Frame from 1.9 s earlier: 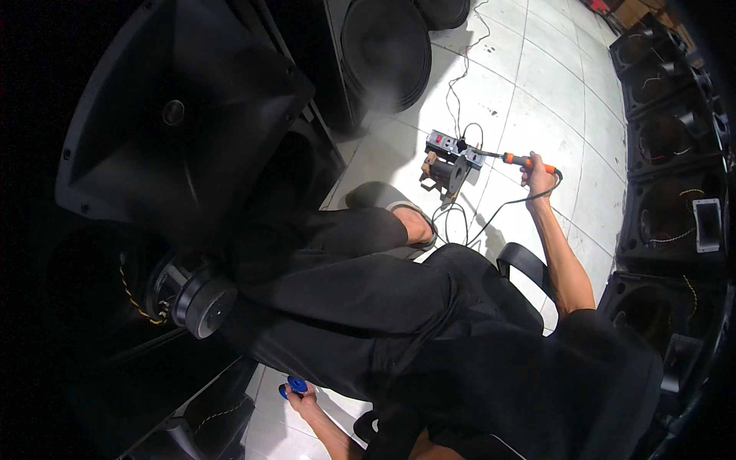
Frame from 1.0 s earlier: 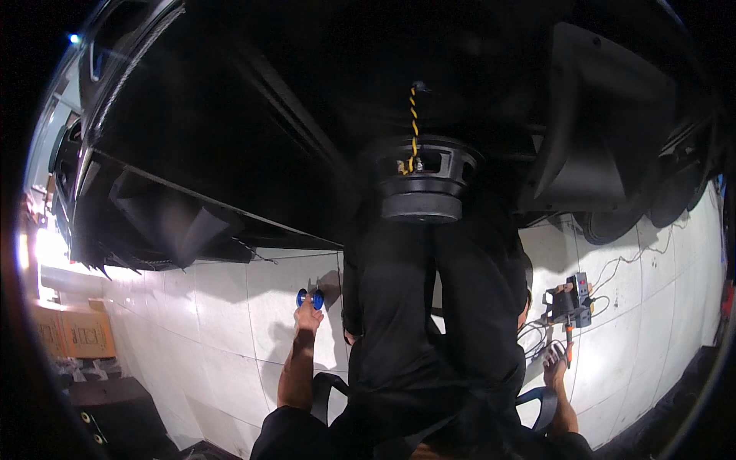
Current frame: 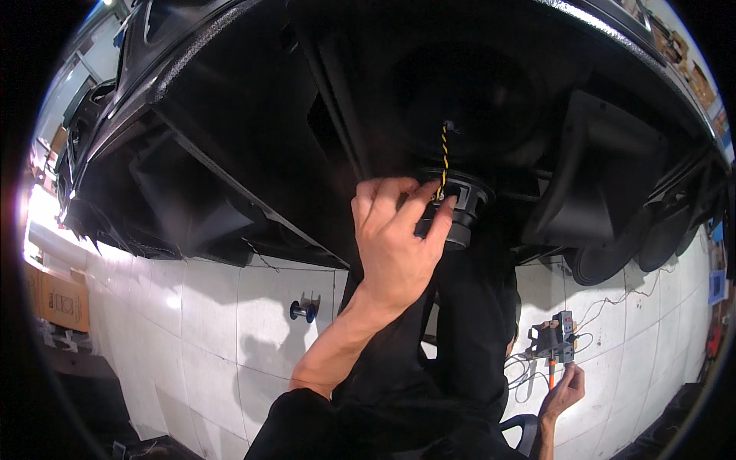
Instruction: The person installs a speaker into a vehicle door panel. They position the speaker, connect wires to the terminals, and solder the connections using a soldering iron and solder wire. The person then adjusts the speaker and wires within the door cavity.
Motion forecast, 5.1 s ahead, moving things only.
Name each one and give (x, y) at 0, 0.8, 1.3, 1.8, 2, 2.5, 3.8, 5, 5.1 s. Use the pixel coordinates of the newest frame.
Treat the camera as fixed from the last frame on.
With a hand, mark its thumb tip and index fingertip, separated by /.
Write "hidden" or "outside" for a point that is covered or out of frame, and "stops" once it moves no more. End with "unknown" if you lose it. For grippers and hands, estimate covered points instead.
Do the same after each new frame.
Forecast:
round black speaker driver: (453, 209) (436, 211) (436, 215) (442, 216) (442, 217) (434, 212) (426, 212) (433, 224) (430, 237)
twisted yellow and black wire: (445, 161) (446, 163) (464, 160) (452, 162) (452, 161) (453, 163) (432, 150) (434, 173) (434, 173)
left hand: (438, 205)/(434, 186) (432, 260)/(425, 249) (438, 266)/(424, 252) (457, 263)/(415, 220) (458, 261)/(412, 217) (448, 249)/(409, 221) (444, 245)/(405, 219) (458, 260)/(396, 222) (446, 277)/(382, 223)
right hand: (573, 366)/(565, 367) (467, 208)/(472, 210) (483, 187)/(483, 187) (469, 190)/(470, 191) (455, 206)/(461, 203) (453, 210)/(461, 209) (442, 187)/(448, 173) (502, 286)/(513, 267) (512, 297)/(523, 281)

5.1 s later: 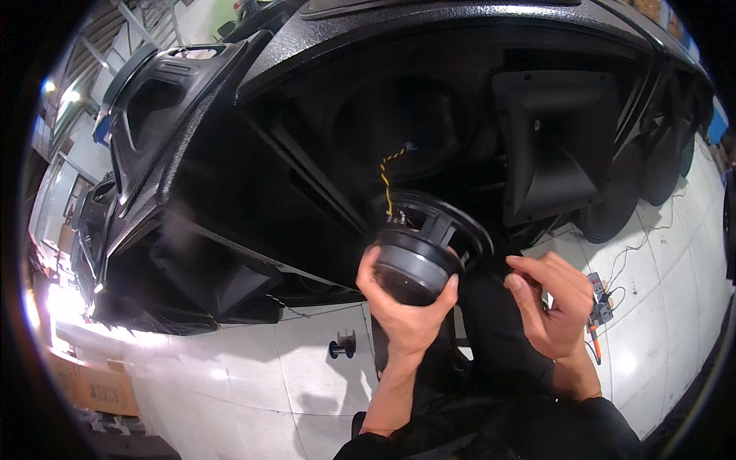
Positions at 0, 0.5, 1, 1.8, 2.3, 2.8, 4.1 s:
round black speaker driver: (423, 247) (408, 283) (405, 285) (396, 278) (389, 278) (383, 288) (383, 291)
twisted yellow and black wire: (384, 178) (384, 178) (384, 178) (384, 178) (384, 178) (384, 178) (405, 190)
left hand: (449, 278)/(378, 247) (353, 266)/(402, 235) (333, 267)/(416, 224) (340, 256)/(401, 226) (344, 254)/(403, 233) (343, 271)/(404, 246) (344, 271)/(402, 249)
right hand: (509, 278)/(512, 260) (492, 272)/(496, 248) (471, 282)/(468, 271) (452, 291)/(456, 277) (443, 296)/(446, 281) (423, 251)/(418, 242) (416, 237)/(411, 237)

